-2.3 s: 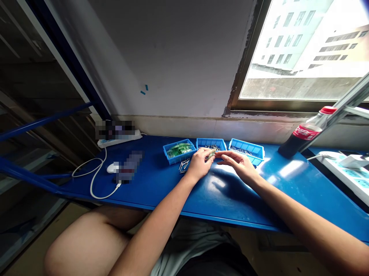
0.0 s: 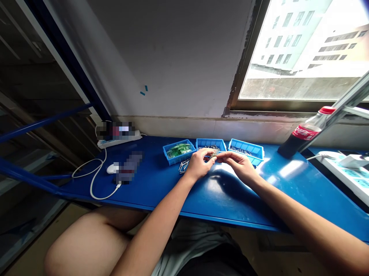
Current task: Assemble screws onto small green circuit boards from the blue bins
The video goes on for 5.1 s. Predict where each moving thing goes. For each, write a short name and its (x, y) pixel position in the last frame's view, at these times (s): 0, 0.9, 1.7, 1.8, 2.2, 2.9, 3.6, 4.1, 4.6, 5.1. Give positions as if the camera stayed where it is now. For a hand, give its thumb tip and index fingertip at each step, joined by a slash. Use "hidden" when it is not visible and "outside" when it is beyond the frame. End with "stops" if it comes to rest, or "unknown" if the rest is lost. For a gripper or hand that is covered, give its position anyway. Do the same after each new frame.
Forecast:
small green circuit board: (215, 155) (179, 146) hidden hidden hidden hidden hidden hidden hidden hidden
pile of metal screws: (183, 166) (183, 166) (183, 166) (183, 166) (183, 166) (199, 163) (206, 165) (212, 163) (203, 164) (201, 165)
left hand: (216, 158)/(218, 153) (179, 146)/(182, 147) (197, 152)/(204, 151) (200, 159)/(205, 156) (190, 176)/(188, 162) (203, 170)/(197, 157) (212, 172)/(210, 157) (214, 163)/(218, 162) (197, 150)/(203, 143) (192, 152)/(197, 148)
right hand: (223, 158)/(219, 158) (222, 161)/(217, 162) (222, 162)/(217, 163) (222, 162)/(217, 163) (222, 162)/(217, 163) (221, 163)/(216, 164) (222, 163)/(217, 164) (222, 162)/(216, 164) (207, 182)/(196, 176) (210, 172)/(202, 173)

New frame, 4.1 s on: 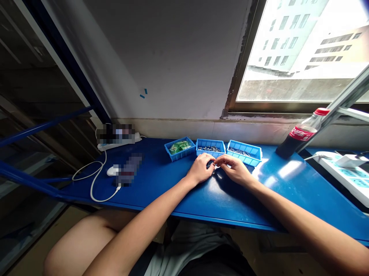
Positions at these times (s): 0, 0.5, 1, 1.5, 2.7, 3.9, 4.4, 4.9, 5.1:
pile of metal screws: (210, 165) (202, 166) (201, 167) (216, 167) stops
left hand: (213, 165)/(217, 163) (196, 152)/(201, 145) (191, 154)/(196, 149) (210, 152)/(214, 150) (219, 160)/(222, 156) (219, 160)/(218, 159) (218, 159)/(220, 157) (219, 158)/(214, 159) (220, 158)/(215, 159)
right hand: (220, 163)/(215, 165) (206, 183)/(195, 178) (209, 173)/(201, 174) (212, 166)/(208, 166) (219, 161)/(217, 160) (218, 163)/(213, 165) (217, 161)/(215, 163) stops

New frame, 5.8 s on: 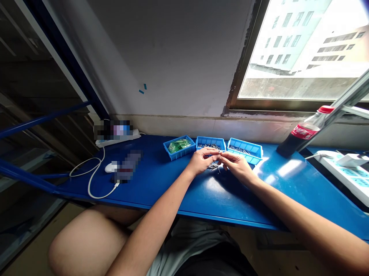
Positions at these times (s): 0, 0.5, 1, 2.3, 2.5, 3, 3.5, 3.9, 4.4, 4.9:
left hand: (220, 157)/(221, 154) (214, 162)/(218, 159) (207, 161)/(214, 160) (219, 154)/(218, 148) (219, 156)/(221, 150) (214, 158)/(216, 144) (217, 162)/(221, 149) (217, 157)/(215, 145) (218, 157)/(214, 157) (220, 155)/(220, 154)
right hand: (219, 158)/(216, 159) (231, 146)/(227, 150) (225, 150)/(221, 155) (217, 160)/(219, 153) (220, 157)/(221, 155) (217, 159)/(216, 158) (219, 158)/(221, 161) (217, 160)/(216, 161) stops

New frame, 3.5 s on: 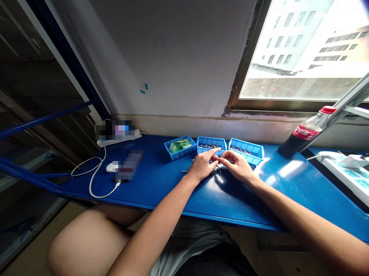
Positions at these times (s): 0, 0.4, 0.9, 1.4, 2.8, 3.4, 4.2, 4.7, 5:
left hand: (218, 162)/(222, 149) (218, 157)/(216, 146) (219, 157)/(215, 157) (221, 156)/(221, 154) (210, 159)/(215, 157) (216, 160)/(220, 150) (217, 159)/(223, 150) (218, 161)/(221, 142) (221, 161)/(222, 142)
right hand: (220, 158)/(222, 161) (218, 160)/(217, 161) (218, 160)/(216, 160) (220, 159)/(215, 159) (224, 153)/(221, 157) (220, 159)/(218, 158) (219, 161)/(217, 161) (220, 163)/(221, 163) (222, 161)/(220, 154)

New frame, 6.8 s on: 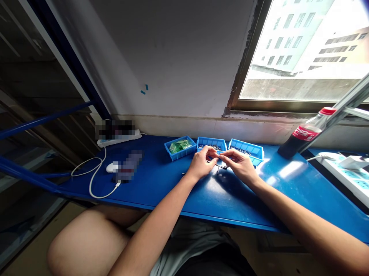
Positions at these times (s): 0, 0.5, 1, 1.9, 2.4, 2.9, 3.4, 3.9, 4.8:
left hand: (217, 160)/(216, 154) (221, 159)/(219, 151) (221, 159)/(217, 159) (221, 156)/(222, 154) (222, 159)/(219, 158) (219, 157)/(219, 154) (216, 168)/(221, 167) (212, 166)/(217, 168) (219, 160)/(219, 152)
right hand: (221, 158)/(221, 157) (219, 159)/(217, 161) (219, 162)/(217, 162) (221, 159)/(220, 160) (218, 161)/(218, 162) (228, 151)/(224, 151) (230, 148)/(226, 152) (227, 150)/(223, 156) (218, 162)/(220, 161)

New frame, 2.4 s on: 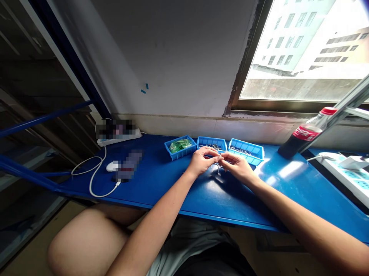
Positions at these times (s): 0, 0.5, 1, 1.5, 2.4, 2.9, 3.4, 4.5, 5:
left hand: (222, 158)/(219, 157) (219, 157)/(219, 153) (216, 167)/(221, 166) (212, 166)/(217, 167) (219, 159)/(219, 151) (222, 159)/(223, 155) (217, 161)/(220, 145) (218, 157)/(218, 157) (220, 157)/(215, 158)
right hand: (218, 161)/(218, 161) (228, 150)/(224, 150) (230, 148)/(226, 151) (227, 150)/(223, 155) (218, 162)/(220, 161) (220, 160)/(219, 159) (219, 160)/(219, 160) (219, 160)/(216, 161) (218, 162)/(215, 161)

